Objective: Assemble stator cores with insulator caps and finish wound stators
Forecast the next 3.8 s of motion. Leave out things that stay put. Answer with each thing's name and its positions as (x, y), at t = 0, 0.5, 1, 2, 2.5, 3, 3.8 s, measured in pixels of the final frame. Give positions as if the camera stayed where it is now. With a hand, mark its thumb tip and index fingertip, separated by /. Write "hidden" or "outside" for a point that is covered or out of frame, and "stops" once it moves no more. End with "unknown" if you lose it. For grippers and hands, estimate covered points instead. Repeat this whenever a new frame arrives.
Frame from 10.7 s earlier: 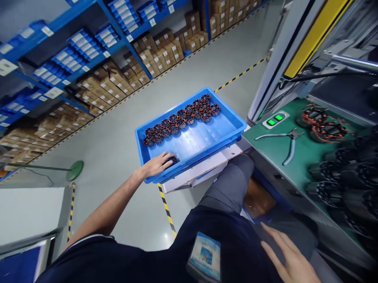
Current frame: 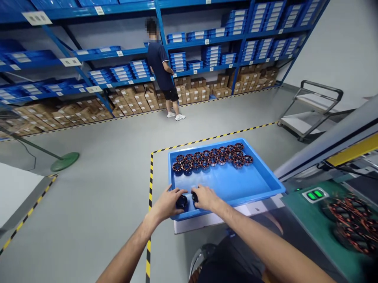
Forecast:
steel stator core with black insulator caps: (182, 203) (206, 194) hidden hidden hidden hidden hidden
steel stator core with black insulator caps: (196, 197) (260, 205) hidden hidden hidden hidden hidden
left hand: (181, 210)/(188, 194) (206, 204)/(208, 189) unknown
right hand: (192, 203)/(194, 193) (251, 209)/(251, 195) unknown

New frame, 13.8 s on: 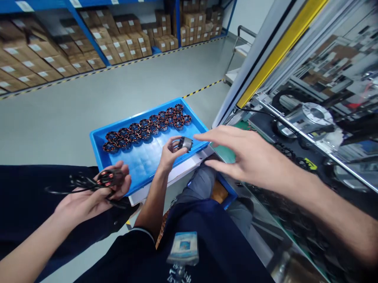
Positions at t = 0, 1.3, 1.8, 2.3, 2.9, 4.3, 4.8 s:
steel stator core with black insulator caps: (182, 145) (358, 202) (326, 210) (354, 98) (326, 106) (319, 109) (319, 109)
left hand: (178, 161)/(188, 150) (325, 184)/(332, 208) (315, 193)/(310, 214) (235, 145)/(232, 148) (232, 149)/(232, 149) stops
right hand: (205, 162)/(190, 139) (344, 208)/(361, 191) (353, 230)/(354, 227) (339, 108)/(358, 92) (311, 115)/(321, 103) (320, 71)/(299, 85) outside/(346, 80)

